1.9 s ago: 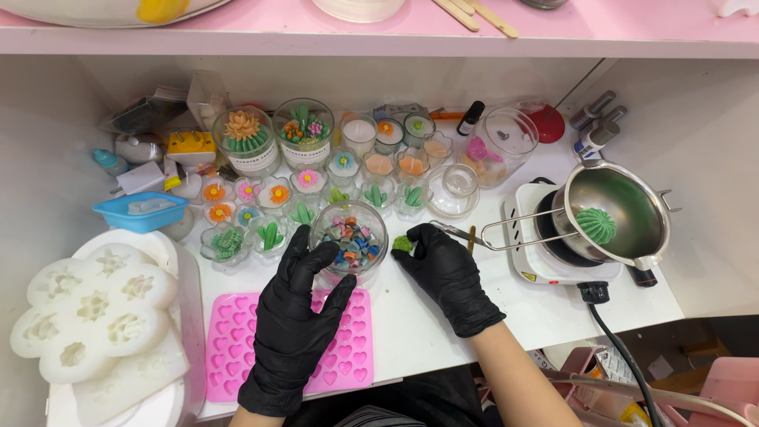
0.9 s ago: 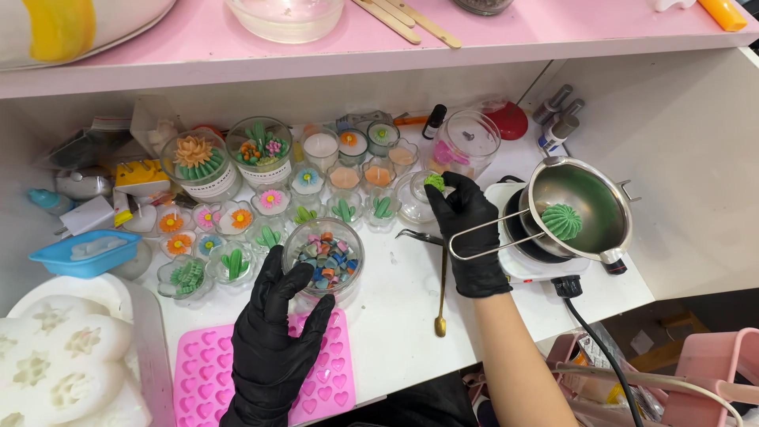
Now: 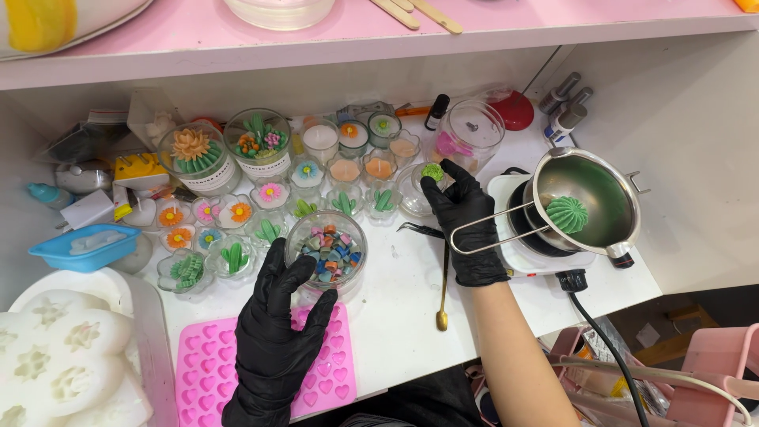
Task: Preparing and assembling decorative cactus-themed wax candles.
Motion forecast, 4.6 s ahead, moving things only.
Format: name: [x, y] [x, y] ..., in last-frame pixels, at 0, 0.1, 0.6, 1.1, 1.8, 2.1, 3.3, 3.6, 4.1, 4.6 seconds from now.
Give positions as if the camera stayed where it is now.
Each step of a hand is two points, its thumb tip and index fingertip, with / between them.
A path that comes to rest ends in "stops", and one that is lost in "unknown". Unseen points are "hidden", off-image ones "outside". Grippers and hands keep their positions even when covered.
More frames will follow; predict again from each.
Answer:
curved metal tweezers: [427, 231] [427, 231] [427, 231] [427, 231] [427, 231] [427, 231] [427, 231] [404, 235] [405, 264] [407, 303]
left hand: [329, 298]/[304, 258] [330, 298]/[305, 258] [331, 298]/[308, 258] [332, 298]/[310, 257] [332, 296]/[312, 258] [334, 296]/[314, 257] [337, 298]/[309, 253] [337, 299]/[307, 253] [318, 303]/[280, 258] [346, 306]/[341, 291]
right hand: [424, 185]/[446, 164] [424, 186]/[445, 165] [424, 188]/[439, 162] [425, 189]/[444, 163] [430, 194]/[450, 169] [433, 201]/[447, 217] [425, 218]/[433, 230] [417, 238]/[421, 228] [421, 285]/[414, 276] [423, 299]/[404, 268]

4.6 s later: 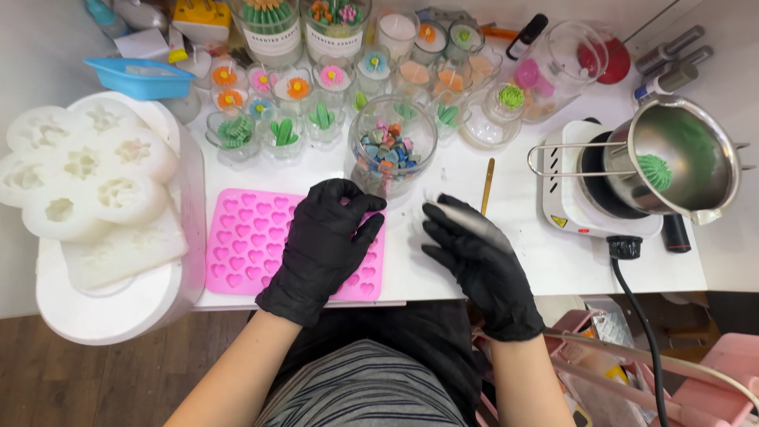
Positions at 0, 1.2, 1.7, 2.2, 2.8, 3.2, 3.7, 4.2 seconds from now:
curved metal tweezers: [468, 221] [446, 206] [447, 209] [506, 182] [500, 157] [467, 177] [513, 237] [510, 225]
glass jar of colorful wax pieces: [391, 144] [391, 144] [391, 144] [391, 144] [391, 144] [391, 144] [408, 157] [420, 148]
left hand: [376, 222]/[377, 205] [376, 222]/[377, 203] [378, 220]/[377, 202] [380, 208]/[384, 172] [391, 166]/[399, 138] [396, 168]/[394, 138] [410, 216]/[390, 148] [359, 279]/[346, 202]
right hand: [462, 235]/[445, 202] [422, 212]/[426, 206] [419, 219]/[421, 213] [452, 180]/[471, 159] [456, 157]/[470, 141] [441, 181]/[456, 161] [489, 256]/[498, 225] [508, 245]/[532, 219]

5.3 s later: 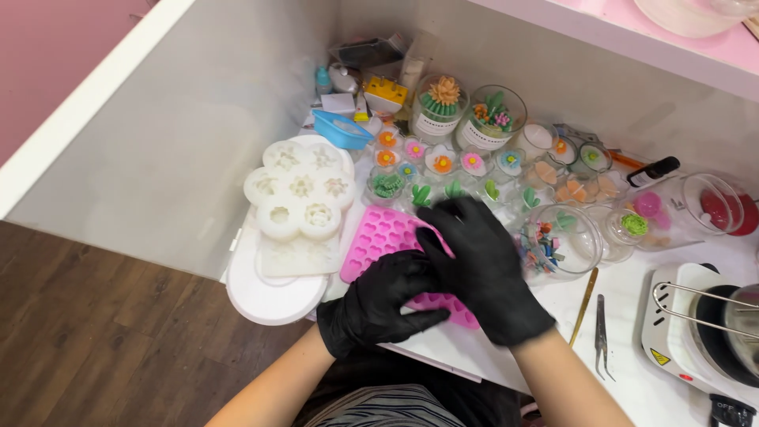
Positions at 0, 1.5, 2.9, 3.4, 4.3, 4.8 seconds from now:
pink heart silicone mold: [415, 268] [428, 277] stops
small flower-shaped glass cup: [385, 187] [460, 270] hidden hidden [391, 202] [391, 202]
bunch of small green wax succulents: [387, 185] [463, 276] [458, 283] [457, 280] [463, 283] [462, 288]
left hand: [445, 327]/[458, 281] [429, 289]/[471, 256] [383, 210]/[378, 156] [386, 214]/[380, 164] [442, 271]/[456, 253] [447, 289]/[467, 276]
right hand: [423, 234]/[420, 212] [460, 264]/[447, 251] [461, 257]/[446, 244] [478, 250]/[441, 236] [479, 249]/[445, 247] [475, 251]/[449, 248]

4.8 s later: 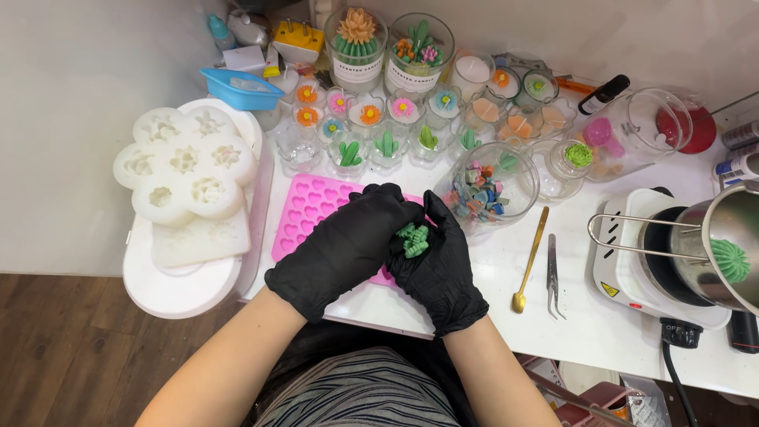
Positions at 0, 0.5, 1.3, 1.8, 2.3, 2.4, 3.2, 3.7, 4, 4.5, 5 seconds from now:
bunch of small green wax succulents: [413, 238] [405, 230] [408, 234] [405, 238] [401, 243] [403, 246] [365, 221] [370, 225] [368, 227] [389, 233] [384, 239]
left hand: [399, 241]/[420, 225] [379, 216]/[396, 210] [386, 234]/[412, 202] [393, 242]/[430, 221] [388, 242]/[411, 227] [388, 245]/[413, 229] [367, 233]/[383, 207] [371, 247]/[381, 221] [376, 245]/[390, 217] [392, 254]/[406, 217] [378, 247]/[389, 234]
right hand: [431, 197]/[402, 197] [433, 197]/[382, 192] [431, 203]/[394, 199] [423, 198]/[366, 189] [420, 206]/[381, 205] [422, 203]/[370, 197] [385, 247]/[372, 221] [392, 247]/[379, 228] [402, 238]/[392, 245] [412, 228]/[397, 231] [418, 233]/[385, 245]

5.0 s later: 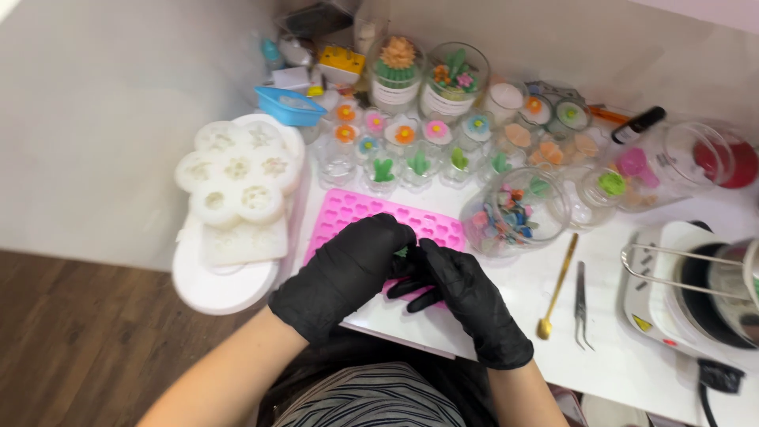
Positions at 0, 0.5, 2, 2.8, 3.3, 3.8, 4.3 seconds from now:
bunch of small green wax succulents: [402, 251] hidden hidden hidden [313, 161] stops
left hand: [395, 258]/[407, 247] [329, 149]/[348, 131] [334, 148]/[337, 125] [329, 144]/[334, 131] [340, 145]/[343, 116] [332, 127]/[338, 122] [296, 111]/[311, 66]
right hand: [434, 246]/[402, 257] [415, 218]/[388, 223] [425, 221]/[398, 221] [426, 223]/[400, 222] [427, 223]/[400, 223] [428, 223]/[400, 224] [429, 231]/[403, 232]

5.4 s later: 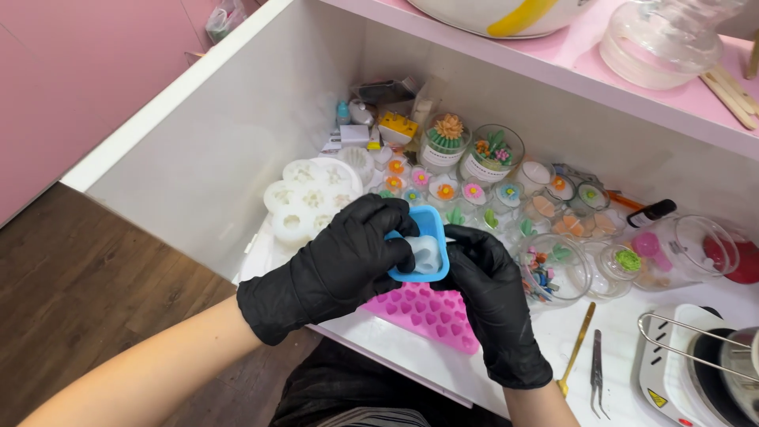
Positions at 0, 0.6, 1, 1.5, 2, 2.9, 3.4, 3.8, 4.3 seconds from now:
small blue plastic tub: [419, 243] [379, 128] [411, 140] stops
small white silicone mold: [422, 253] [363, 117] [389, 196] [470, 289] [530, 360] stops
peach wax flower: [448, 126] [448, 126] [448, 126] [448, 126] [448, 126] [453, 123] [454, 121] [462, 103] [456, 123]
left hand: [398, 283]/[415, 253] [353, 147]/[359, 128] [376, 240]/[386, 206] [512, 375]/[518, 370] [434, 197]/[445, 193] [443, 140]/[447, 112] [443, 137]/[445, 112] [447, 130]/[453, 94] [439, 139]/[452, 117]
right hand: [453, 253]/[447, 232] [404, 157]/[399, 143] [415, 223]/[400, 223] [570, 391]/[558, 366] [583, 365]/[585, 341] [605, 355]/[605, 333] [605, 359]/[605, 337] [604, 357]/[603, 337] [603, 358]/[599, 339]

